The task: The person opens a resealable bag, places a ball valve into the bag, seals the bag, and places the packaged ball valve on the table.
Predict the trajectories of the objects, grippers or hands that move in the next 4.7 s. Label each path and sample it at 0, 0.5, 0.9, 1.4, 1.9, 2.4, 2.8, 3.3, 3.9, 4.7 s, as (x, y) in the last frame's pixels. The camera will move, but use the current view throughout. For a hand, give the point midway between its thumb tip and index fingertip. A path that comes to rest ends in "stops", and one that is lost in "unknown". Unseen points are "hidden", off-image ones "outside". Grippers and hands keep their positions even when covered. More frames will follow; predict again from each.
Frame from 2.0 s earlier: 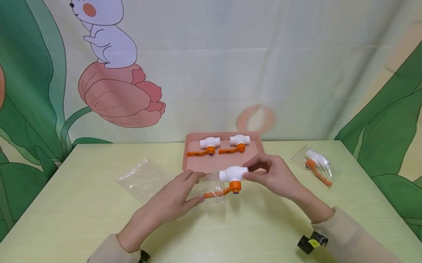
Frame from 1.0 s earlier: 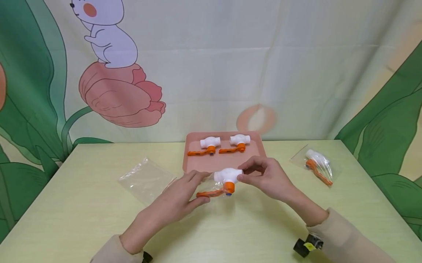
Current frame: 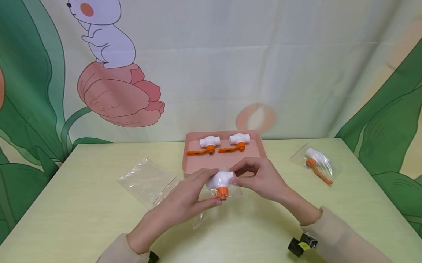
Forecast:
white ball valve with orange handle: (221, 184) (221, 186) (220, 187) (219, 186) (216, 183) (217, 186) (220, 187) (230, 188) (233, 191) (233, 192)
clear resealable bag: (216, 194) (217, 195) (218, 195) (218, 193) (217, 190) (217, 190) (219, 191) (229, 191) (232, 191) (233, 193)
left hand: (215, 180) (218, 182) (219, 183) (217, 181) (213, 178) (215, 177) (217, 176) (213, 169) (210, 172) (211, 179)
right hand: (224, 171) (223, 170) (223, 173) (224, 170) (227, 176) (226, 178) (225, 175) (229, 172) (232, 175) (236, 173)

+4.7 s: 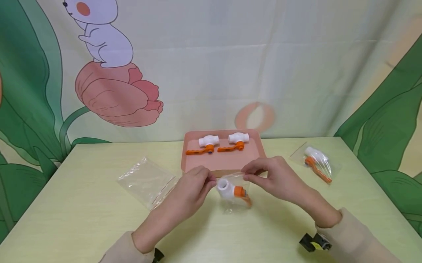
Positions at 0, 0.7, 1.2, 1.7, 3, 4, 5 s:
right hand: (235, 172) (237, 179) (239, 177) (231, 178) (229, 178) (224, 179) (230, 178)

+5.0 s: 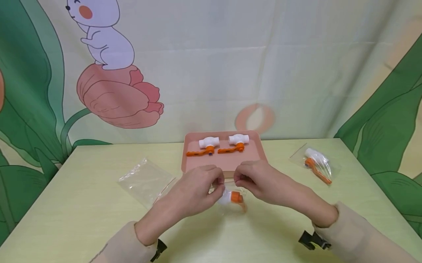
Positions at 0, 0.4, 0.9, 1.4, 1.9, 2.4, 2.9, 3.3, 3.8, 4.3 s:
white ball valve with orange handle: (231, 197) (231, 197) (232, 197) (227, 187) (227, 183) (230, 183) (232, 185) (236, 187) (258, 184) (281, 181)
clear resealable bag: (231, 198) (232, 198) (234, 198) (232, 190) (229, 183) (230, 183) (232, 184) (236, 187) (257, 183) (280, 180)
left hand: (217, 180) (220, 181) (218, 177) (211, 171) (209, 169) (210, 170) (214, 170) (214, 171) (208, 173) (202, 175)
right hand: (230, 179) (229, 179) (230, 172) (232, 175) (225, 179) (224, 178) (227, 181) (231, 185) (250, 183) (269, 180)

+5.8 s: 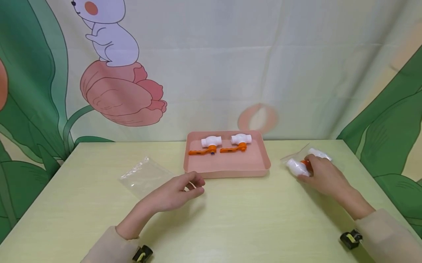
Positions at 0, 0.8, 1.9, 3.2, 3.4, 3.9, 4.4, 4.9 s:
clear resealable bag: (148, 178) (148, 178) (148, 178) (157, 185) (157, 186) (159, 186) (162, 187) (165, 187)
left hand: (200, 182) (193, 182) (170, 179) (166, 186) (169, 189) (169, 186) (171, 183) (172, 178)
right hand: (287, 167) (286, 165) (272, 171) (265, 182) stops

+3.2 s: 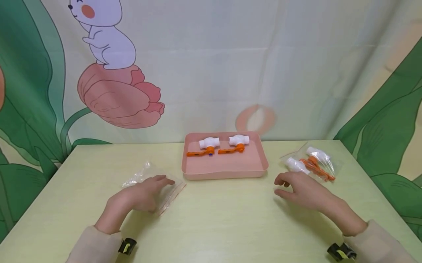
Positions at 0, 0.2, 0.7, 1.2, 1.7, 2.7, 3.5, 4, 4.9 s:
clear resealable bag: (154, 187) (155, 188) (157, 188) (160, 189) (162, 190) (165, 190) (182, 192) (200, 197) (214, 203)
left hand: (165, 188) (167, 190) (167, 188) (169, 184) (170, 180) (173, 181) (190, 184) (204, 189) (218, 195)
right hand: (263, 182) (263, 183) (262, 184) (261, 184) (261, 184) (258, 185) (248, 188) (237, 194) (225, 196)

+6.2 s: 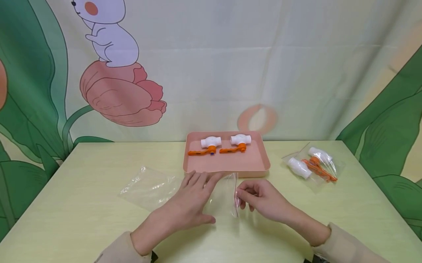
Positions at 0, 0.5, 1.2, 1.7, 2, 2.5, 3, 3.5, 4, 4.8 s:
left hand: (215, 190) (214, 192) (214, 189) (215, 187) (214, 188) (201, 186) (203, 187) (209, 187) stops
right hand: (229, 189) (231, 190) (227, 186) (223, 188) (222, 188) (226, 186) (224, 187) (223, 187) (225, 186) (240, 158)

